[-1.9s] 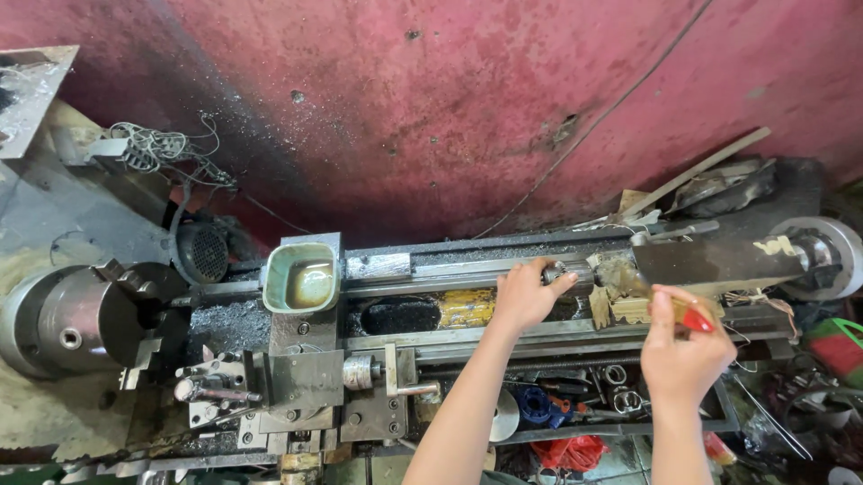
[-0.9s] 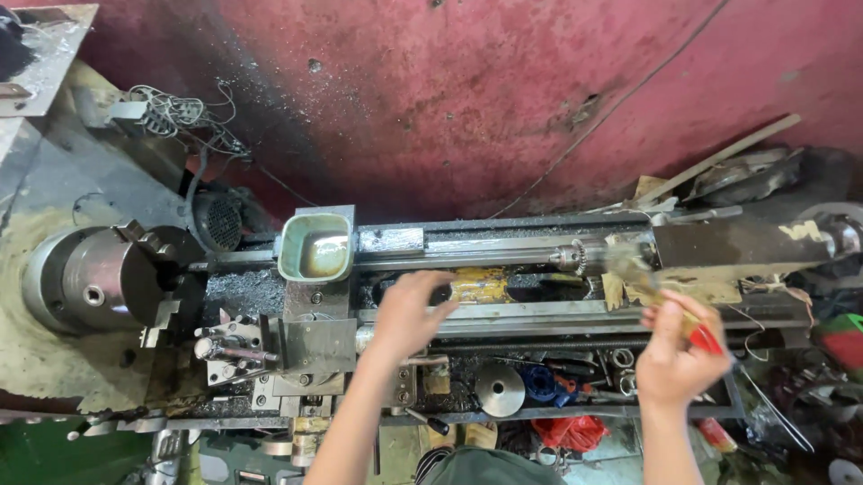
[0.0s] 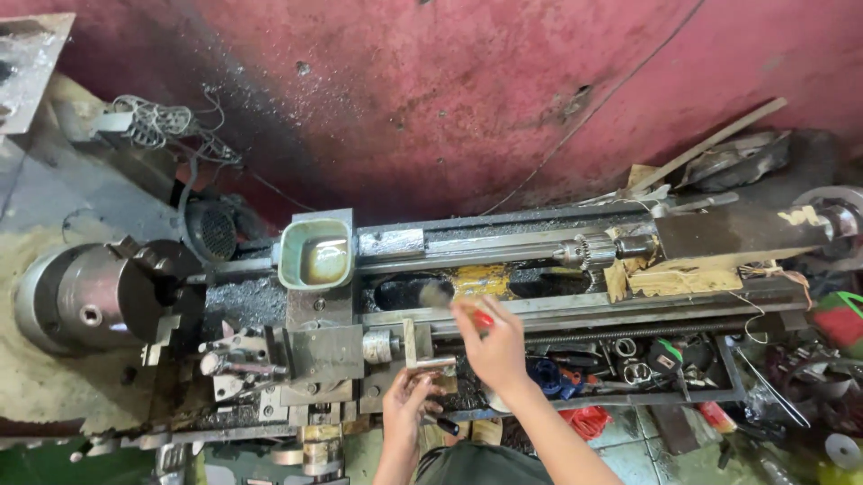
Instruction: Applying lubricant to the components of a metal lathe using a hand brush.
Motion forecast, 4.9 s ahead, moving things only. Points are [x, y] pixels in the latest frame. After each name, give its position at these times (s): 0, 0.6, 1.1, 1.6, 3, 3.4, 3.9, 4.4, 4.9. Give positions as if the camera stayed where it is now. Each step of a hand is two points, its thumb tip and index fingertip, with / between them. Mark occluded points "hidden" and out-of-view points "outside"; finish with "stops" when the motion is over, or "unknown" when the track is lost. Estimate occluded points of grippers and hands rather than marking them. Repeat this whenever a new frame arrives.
paintbrush with red-tipped wooden handle: [458, 307] [442, 334] [440, 331] [441, 328] [474, 316] [418, 324] [440, 312] [433, 310] [439, 302]
left hand: [429, 377]/[428, 370] [424, 370]/[426, 370] [429, 368]/[431, 366] [430, 365]/[438, 376] [435, 321]/[441, 326] [467, 357]/[449, 331] [441, 388]/[440, 369] [450, 387]/[449, 369] [453, 385]/[455, 368]
right hand: [454, 310]/[449, 306] [443, 330]/[437, 334] [442, 329]/[437, 328] [444, 328]/[440, 325] [487, 318]/[478, 314] [414, 330]/[413, 324] [443, 303]/[441, 320] [435, 306]/[431, 312] [441, 300]/[435, 304]

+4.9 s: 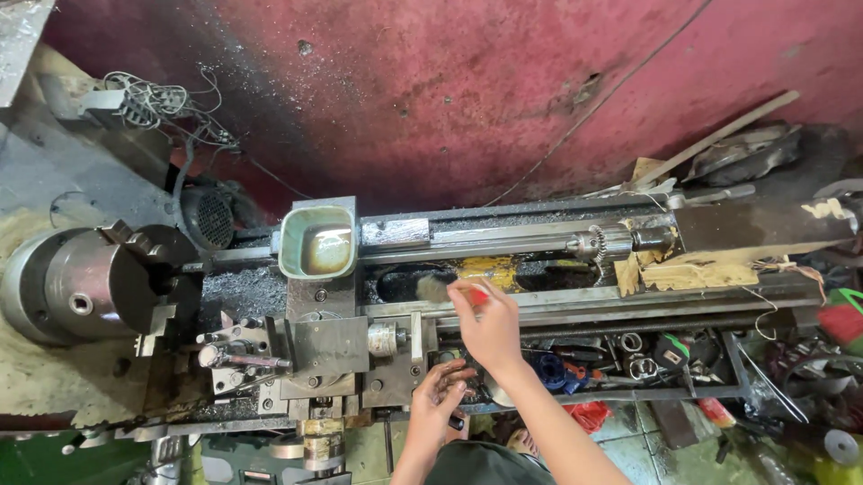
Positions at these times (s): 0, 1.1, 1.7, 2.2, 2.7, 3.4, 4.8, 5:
paintbrush with red-tipped wooden handle: [452, 292] [502, 323] [446, 318] [426, 391] [423, 373] [428, 355] [411, 381] [415, 359]
left hand: [462, 379]/[463, 361] [424, 398]/[429, 379] [374, 362]/[369, 328] [371, 370]/[362, 332] stops
right hand: [455, 290]/[448, 294] [507, 324]/[500, 320] [449, 318]/[442, 314] [421, 401]/[422, 395] [413, 375]/[417, 373] [427, 356]/[421, 351] [407, 384]/[406, 379] [413, 364]/[408, 355]

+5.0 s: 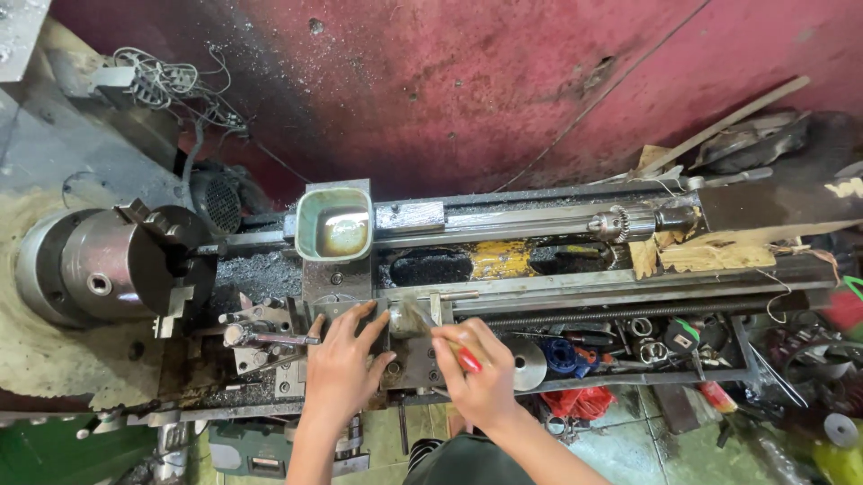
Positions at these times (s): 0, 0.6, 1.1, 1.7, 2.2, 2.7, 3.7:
paintbrush with red-tipped wooden handle: [441, 335] [440, 336] [447, 327] [451, 320] [469, 339] [489, 312] [538, 299]
right hand: [439, 340]/[433, 332] [433, 343]/[431, 332] [443, 338]/[442, 327] [448, 321]/[442, 316] [476, 333]/[466, 338] [495, 311]/[486, 307] [541, 296]/[533, 301]

